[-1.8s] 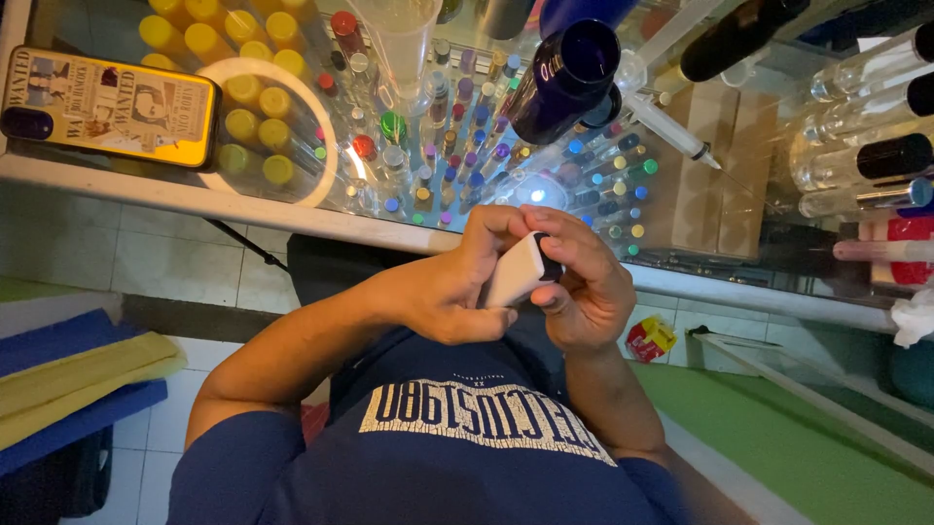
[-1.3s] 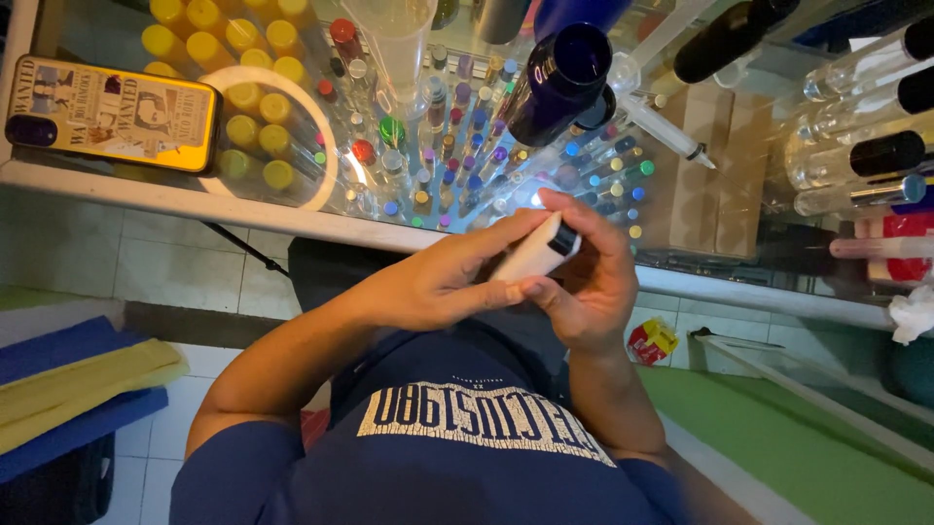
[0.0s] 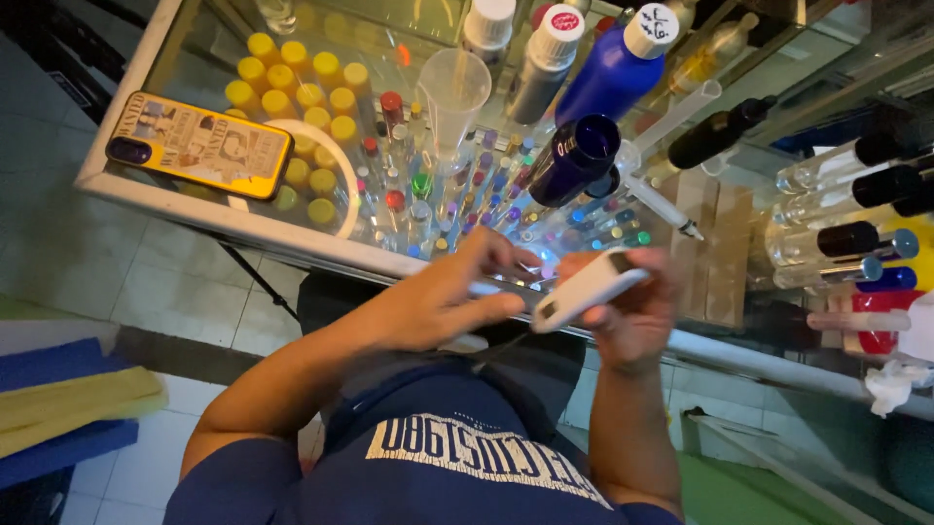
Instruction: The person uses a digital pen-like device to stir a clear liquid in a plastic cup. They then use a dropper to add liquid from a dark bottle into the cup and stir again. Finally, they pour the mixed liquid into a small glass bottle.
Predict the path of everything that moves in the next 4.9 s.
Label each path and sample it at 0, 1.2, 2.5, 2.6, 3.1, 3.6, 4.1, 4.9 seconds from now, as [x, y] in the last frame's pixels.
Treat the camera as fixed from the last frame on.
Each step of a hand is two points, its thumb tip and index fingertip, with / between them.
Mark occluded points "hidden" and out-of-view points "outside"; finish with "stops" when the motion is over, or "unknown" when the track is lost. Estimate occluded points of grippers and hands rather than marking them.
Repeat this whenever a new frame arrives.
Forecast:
white handheld electric stirrer: [587, 289] [885, 84] [765, 158] [756, 159] [710, 159] [756, 161] [733, 160] [752, 142]
clear plastic measuring cup: [451, 102] [525, 151] [536, 187] [536, 187] [531, 192] stops
left hand: [523, 307]/[509, 270] [515, 199]/[519, 152] [507, 190]/[546, 195] [506, 190]/[547, 196] [502, 195]/[549, 200] [504, 195]/[546, 197] [506, 196]/[545, 205] [515, 194]/[539, 210]
right hand: [594, 322]/[640, 258] [906, 127]/outside [778, 188]/[850, 136] [768, 190]/[842, 133] [714, 197]/[800, 123] [772, 190]/[826, 143] [752, 181]/[802, 136] [779, 169]/[850, 116]

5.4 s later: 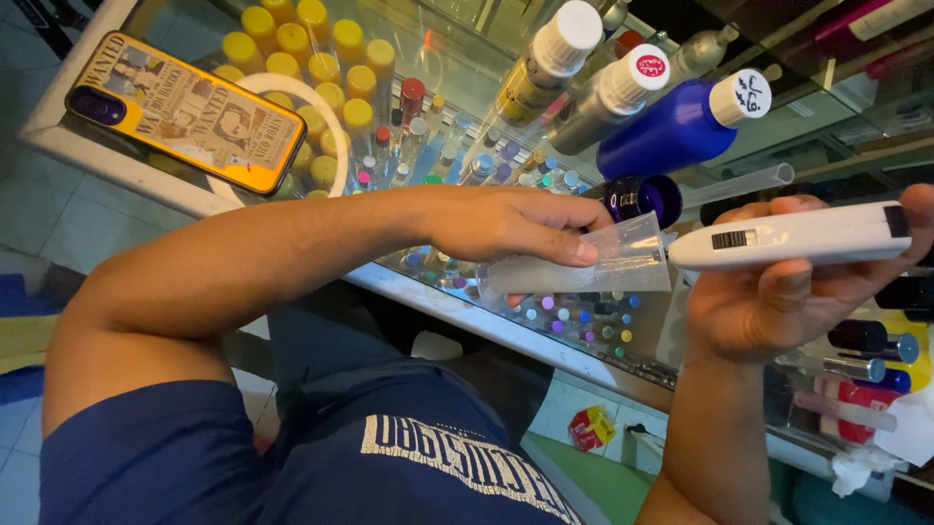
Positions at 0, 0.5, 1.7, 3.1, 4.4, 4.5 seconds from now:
white handheld electric stirrer: [788, 238] [832, 235] [825, 243] [820, 243] [815, 248] [805, 248]
right hand: [806, 270]/[905, 232] [841, 256]/outside [866, 271]/[925, 237] [844, 267]/[906, 240] [839, 275]/[907, 255] [831, 275]/[897, 255]

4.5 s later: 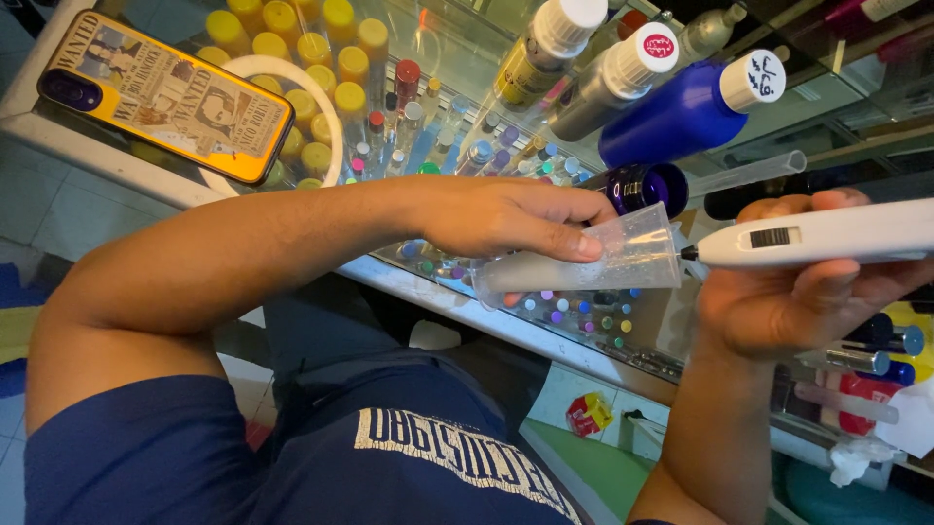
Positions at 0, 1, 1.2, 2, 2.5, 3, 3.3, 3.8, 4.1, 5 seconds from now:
white handheld electric stirrer: [817, 236] [842, 234] [881, 229] outside outside outside [730, 273] [615, 296] [630, 300] [658, 308]
clear plastic measuring cup: [606, 255] [607, 257] [619, 251] [634, 221] [637, 223] [667, 200] [641, 158] [602, 155] [587, 155] [566, 125]
round black screw lid: hidden hidden hidden [666, 223] [666, 223] [666, 223] [666, 223] [666, 223] [666, 223] [688, 234]
left hand: [593, 254]/[610, 266] [590, 256]/[612, 265] [593, 250]/[609, 258] [598, 213]/[591, 225] [594, 213]/[589, 224] [616, 247]/[647, 204] [600, 214]/[618, 165] [572, 209]/[608, 113] [543, 204]/[601, 111] [557, 164]/[576, 79]
right hand: [843, 265]/[914, 244] [871, 263]/[927, 236] [931, 258]/outside outside outside outside/[874, 366] [691, 292]/[709, 217] [614, 318]/[605, 270] [619, 318]/[606, 259] [673, 256]/[687, 253]

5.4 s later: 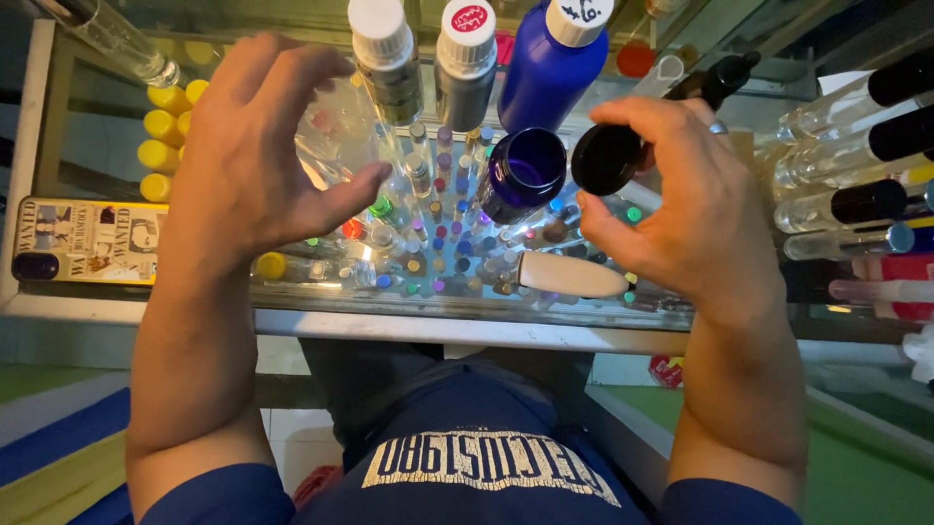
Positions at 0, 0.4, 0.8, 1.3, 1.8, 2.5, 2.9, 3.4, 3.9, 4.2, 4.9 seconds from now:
dark blue wide-mouth bottle: [522, 175] [522, 175] [513, 166] [512, 176] [509, 193] [503, 191] [501, 196] [500, 197] [508, 177] [509, 169] [514, 165]
round black screw lid: [606, 159] [575, 150] [537, 147] [543, 150] [539, 169] [533, 175] [530, 178] [522, 176] [527, 152] [524, 145] [531, 141]
slim clear graduated cylinder: [652, 83] [652, 83] [652, 83] [652, 83] [652, 83] [652, 83] [652, 83] [652, 83] [652, 83] [623, 119] [506, 215]
left hand: [389, 166]/[342, 74] [500, 233]/[477, 137] [538, 211]/[528, 108] [535, 210]/[537, 108] [525, 226]/[537, 133] [507, 233]/[526, 134] [513, 231]/[527, 129] [514, 235]/[528, 134] [525, 216]/[513, 115] [527, 214]/[500, 120] [516, 237]/[489, 191]
right hand: [588, 187]/[606, 117] [561, 189]/[589, 106] [528, 179]/[529, 131] [519, 181]/[540, 141] [522, 198]/[540, 158] [515, 205]/[536, 167] [501, 212]/[530, 171] [493, 202]/[531, 171] [666, 105]/[705, 36] [640, 105]/[645, 54] [505, 218]/[512, 180]

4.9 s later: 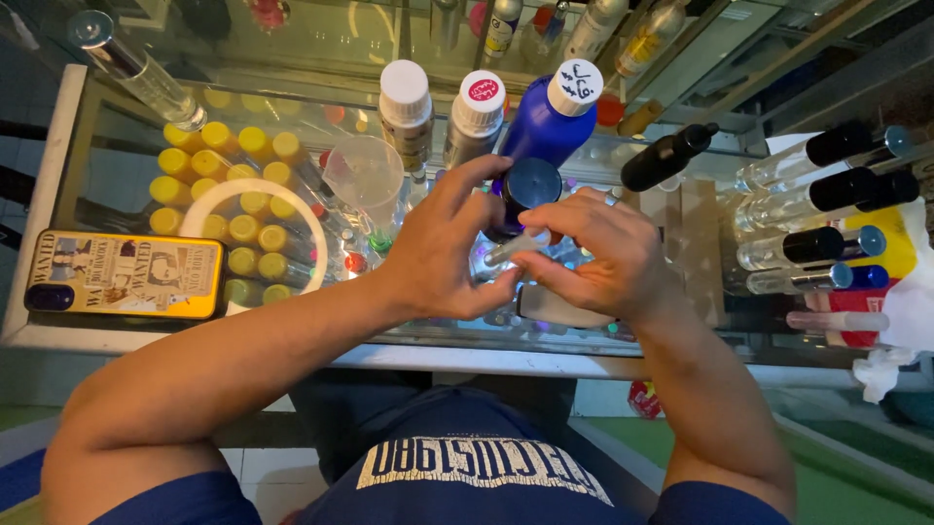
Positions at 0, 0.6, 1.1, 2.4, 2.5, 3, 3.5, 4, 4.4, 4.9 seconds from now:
dark blue wide-mouth bottle: [517, 204] [529, 204] [636, 148] [613, 136] stops
round black screw lid: [533, 184] [543, 192] [679, 131] [643, 108] stops
slim clear graduated cylinder: [517, 248] [504, 240] [510, 247] [512, 182] stops
black dropper bottle: [655, 163] [655, 163] [655, 163] [655, 163] [658, 161] [683, 163] [669, 228] [579, 245] [517, 262] [503, 282]
black dropper cap with pipette: [698, 137] [698, 137] [698, 137] [698, 137] [698, 133] [733, 139] [745, 197] [646, 219] [570, 240] [550, 276]
left hand: [519, 267]/[495, 227] [518, 253]/[498, 245] [515, 266]/[497, 250] [510, 211]/[499, 183] [509, 209]/[496, 178] [523, 249]/[480, 212] [544, 306]/[521, 255] [528, 312]/[536, 232] [540, 291]/[538, 231] [530, 313]/[548, 284]
right hand: [511, 250]/[519, 217] [514, 225]/[540, 191] [636, 151]/[685, 126] [675, 149]/[714, 88] [665, 149]/[689, 104] [701, 145]/[715, 116] [741, 193]/[758, 183] [625, 233]/[636, 219] [550, 262]/[555, 226] [542, 294]/[532, 268]

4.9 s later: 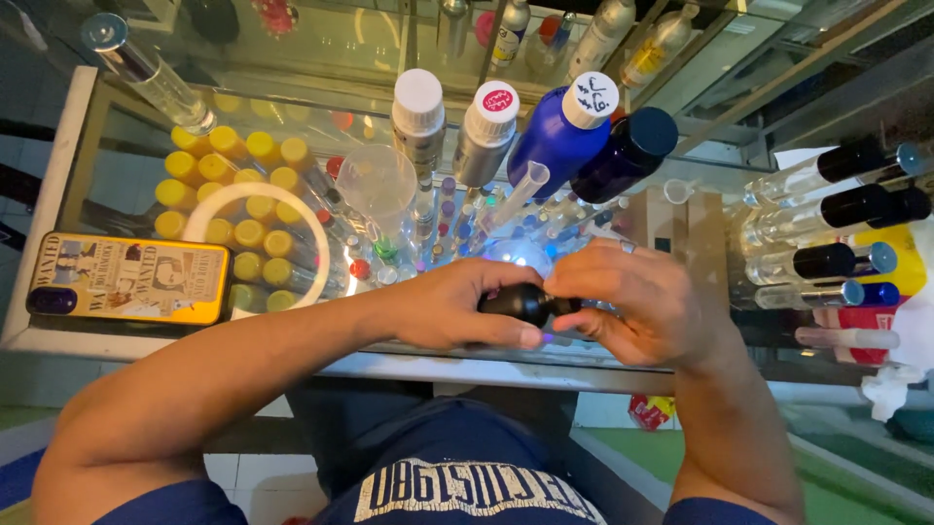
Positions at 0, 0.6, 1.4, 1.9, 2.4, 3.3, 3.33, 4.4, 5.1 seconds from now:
clear plastic measuring cup: [378, 193] [378, 193] [378, 193] [378, 193] [378, 193] [378, 193] [378, 193] [378, 173] [486, 238]
black dropper bottle: [514, 306] [513, 283] [522, 273] [529, 265] [552, 250] [555, 242] stops
black dropper cap with pipette: [562, 303] [560, 267] [558, 264] [558, 256] [576, 239] [575, 225] [577, 225] [582, 211] [653, 179]
left hand: [538, 334]/[557, 305] [540, 312]/[536, 273] [530, 302]/[537, 244] [534, 289]/[544, 238] [534, 287]/[543, 269] outside outside [418, 207]/[369, 134] [496, 315]/[450, 190]
right hand: [552, 318]/[542, 292] [553, 306]/[542, 246] [555, 283]/[557, 254] [557, 268]/[558, 251] [576, 241]/[583, 221] [578, 225]/[578, 211] [579, 225]/[579, 212] [579, 214]/[579, 191] [663, 175]/[661, 156]

